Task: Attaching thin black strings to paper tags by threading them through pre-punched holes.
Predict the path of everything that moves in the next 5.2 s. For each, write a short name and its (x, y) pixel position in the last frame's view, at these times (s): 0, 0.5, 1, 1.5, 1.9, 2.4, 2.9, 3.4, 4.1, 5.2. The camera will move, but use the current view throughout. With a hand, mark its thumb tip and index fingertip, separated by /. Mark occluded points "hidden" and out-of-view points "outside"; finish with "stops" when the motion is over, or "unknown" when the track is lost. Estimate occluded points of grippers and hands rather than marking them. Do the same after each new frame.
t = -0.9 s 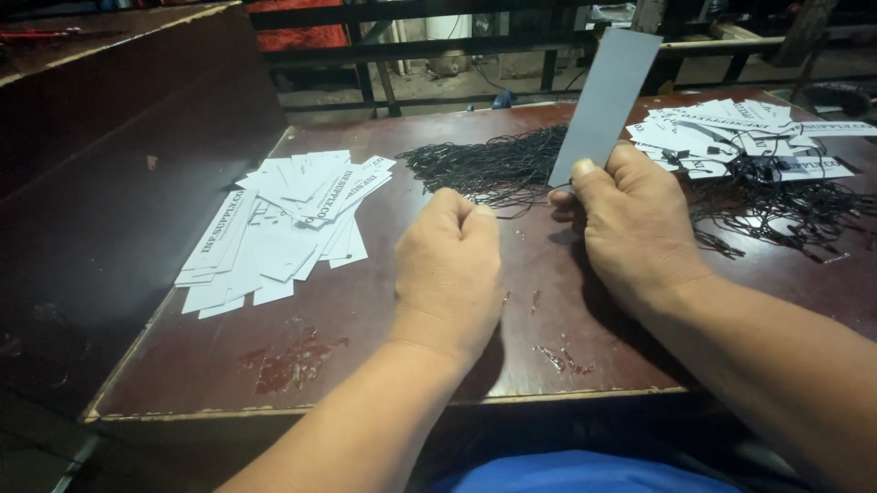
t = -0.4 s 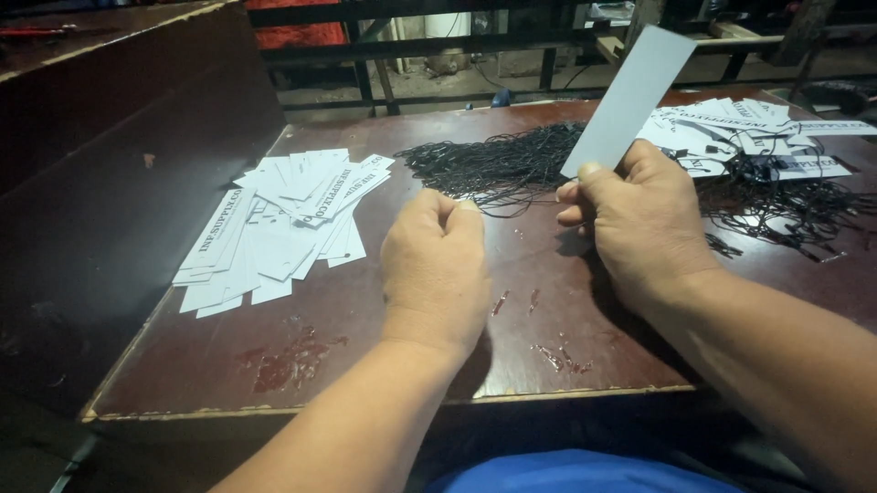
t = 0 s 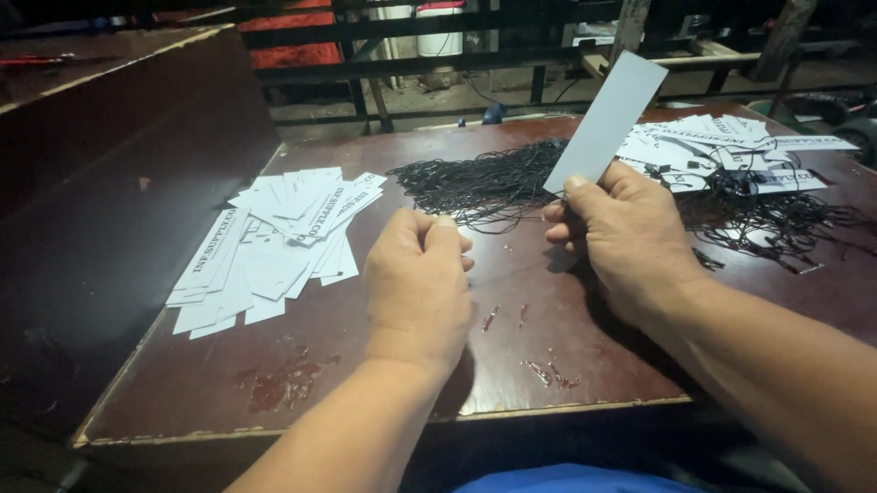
white paper tag with black string: (606, 123) (619, 122) (626, 124) (631, 122) (617, 125) (623, 119) (686, 128) (769, 83) (692, 148) (692, 148)
left hand: (441, 223)/(455, 246) (441, 222)/(457, 246) (444, 228)/(452, 252) (450, 235)/(452, 258) (450, 238)/(454, 256) (452, 231)/(447, 228) (455, 235)/(456, 237) (459, 238)/(460, 239) (468, 241)/(466, 241) (476, 239)/(466, 245)
right hand: (569, 176)/(560, 188) (577, 174)/(568, 186) (572, 184)/(572, 184) (593, 174)/(587, 180) (575, 192)/(584, 181) (600, 170)/(600, 182) (665, 193)/(687, 191) (787, 123)/(805, 98) (746, 131)/(751, 112) (578, 239)/(580, 226)

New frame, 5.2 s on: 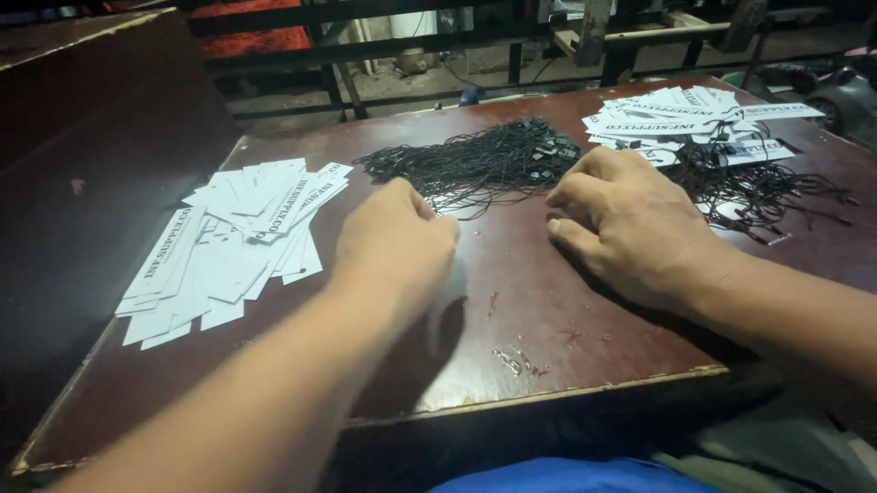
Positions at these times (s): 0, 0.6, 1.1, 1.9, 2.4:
right hand: (546, 221)/(550, 207) (539, 224)/(540, 200) (539, 225)/(538, 198) (546, 222)/(547, 192) (560, 206)/(574, 178)

